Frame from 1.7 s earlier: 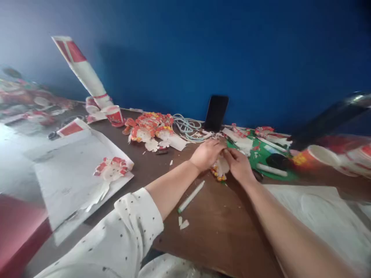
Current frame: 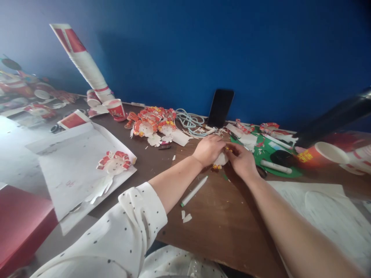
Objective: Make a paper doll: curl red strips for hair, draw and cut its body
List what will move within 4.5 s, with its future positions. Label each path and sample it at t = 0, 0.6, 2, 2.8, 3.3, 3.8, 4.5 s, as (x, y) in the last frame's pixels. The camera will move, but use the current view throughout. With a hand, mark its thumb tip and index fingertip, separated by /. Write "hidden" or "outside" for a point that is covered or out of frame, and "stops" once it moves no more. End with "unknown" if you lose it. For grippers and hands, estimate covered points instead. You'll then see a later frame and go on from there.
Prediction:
paper doll head with red and yellow curled strips: (221, 158) (220, 158) (220, 157) (221, 157) (221, 158) (229, 150) (228, 151)
left hand: (225, 147)/(224, 149) (223, 147)/(223, 149) (219, 148)/(222, 146) (220, 148)/(224, 147) (221, 147)/(225, 147) (229, 154)/(222, 130) (224, 146)/(225, 136)
right hand: (225, 149)/(223, 144) (225, 149)/(222, 143) (226, 150)/(223, 147) (225, 150)/(226, 146) (224, 150)/(224, 145) (236, 143)/(239, 138) (231, 147)/(233, 139)

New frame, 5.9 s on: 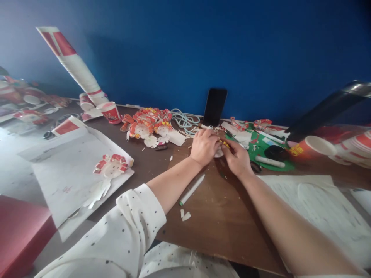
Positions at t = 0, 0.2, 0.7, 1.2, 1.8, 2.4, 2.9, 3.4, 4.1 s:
left hand: (222, 142)/(218, 141) (222, 141)/(218, 140) (222, 143)/(220, 143) (221, 143)/(220, 140) (220, 142)/(222, 139) (218, 144)/(220, 144) (218, 145)/(224, 144) (219, 143)/(221, 144) (216, 149)/(219, 143)

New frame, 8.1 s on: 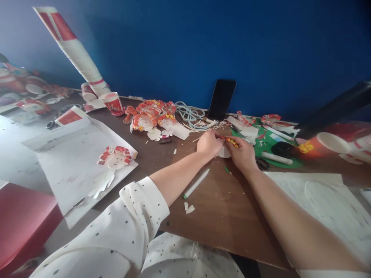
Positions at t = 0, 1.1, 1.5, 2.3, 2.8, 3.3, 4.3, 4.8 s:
left hand: (222, 140)/(220, 138) (225, 139)/(228, 137) (222, 139)/(225, 138) (226, 140)/(229, 140) (225, 141)/(230, 140) (224, 137)/(225, 139) (224, 138)/(225, 139) (229, 140)/(230, 139)

